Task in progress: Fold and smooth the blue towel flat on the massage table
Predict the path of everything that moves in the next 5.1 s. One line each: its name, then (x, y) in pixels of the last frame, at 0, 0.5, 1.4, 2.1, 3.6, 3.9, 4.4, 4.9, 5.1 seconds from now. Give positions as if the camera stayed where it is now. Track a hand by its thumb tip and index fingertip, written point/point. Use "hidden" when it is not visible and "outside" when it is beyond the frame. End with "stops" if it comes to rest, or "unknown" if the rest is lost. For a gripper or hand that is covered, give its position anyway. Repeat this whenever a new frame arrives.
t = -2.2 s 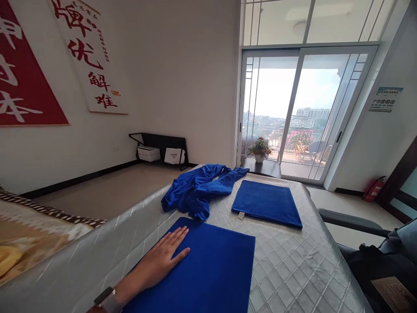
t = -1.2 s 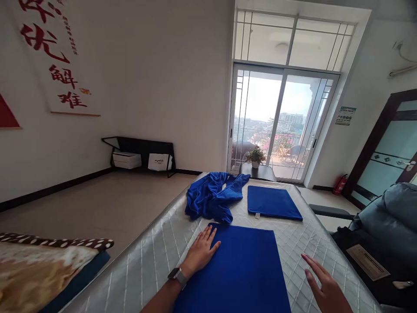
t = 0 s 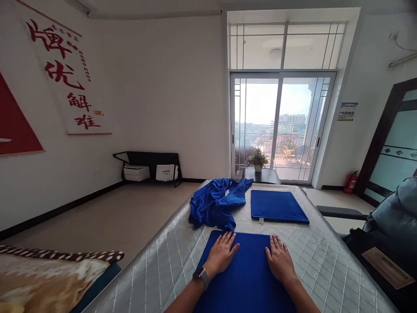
left hand: (239, 246)/(237, 235) (222, 241)/(215, 231) (232, 251)/(226, 238) (218, 251)/(211, 238) (221, 246)/(217, 234) (222, 246)/(216, 234) (221, 246)/(216, 234) (221, 245)/(215, 234) (233, 243)/(227, 232)

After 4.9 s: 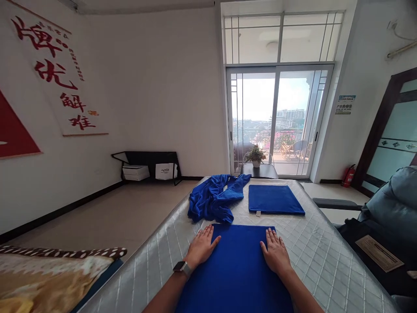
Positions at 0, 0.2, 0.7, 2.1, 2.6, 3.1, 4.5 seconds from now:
left hand: (219, 237)/(213, 227) (231, 234)/(225, 225) (247, 249)/(244, 234) (266, 266)/(262, 245) (222, 253)/(217, 237) (217, 254)/(210, 238) (253, 281)/(252, 255)

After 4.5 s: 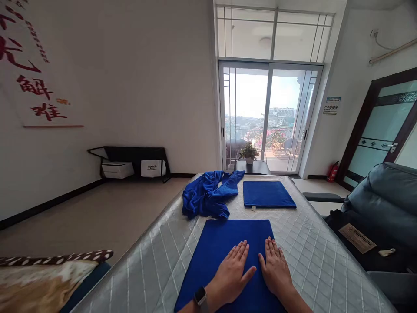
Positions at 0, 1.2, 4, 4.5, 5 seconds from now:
blue towel: (233, 261) (233, 261) hidden hidden (278, 257)
left hand: (251, 270)/(250, 246) (213, 266)/(207, 246) unknown
right hand: (260, 256)/(266, 242) (262, 268)/(267, 250) unknown

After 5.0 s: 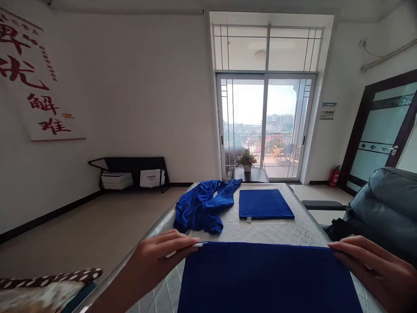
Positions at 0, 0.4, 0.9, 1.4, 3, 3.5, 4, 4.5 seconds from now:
blue towel: (266, 283) (265, 188) (264, 202) stops
blue towel: (216, 204) (216, 204) (216, 204) (216, 204) (216, 204) (217, 203) (210, 204) (200, 207)
left hand: (192, 250)/(198, 244) (237, 168)/(238, 169) (242, 212)/(245, 212) (241, 217)/(244, 217) (238, 215)/(235, 214) (212, 201)/(213, 203) unknown

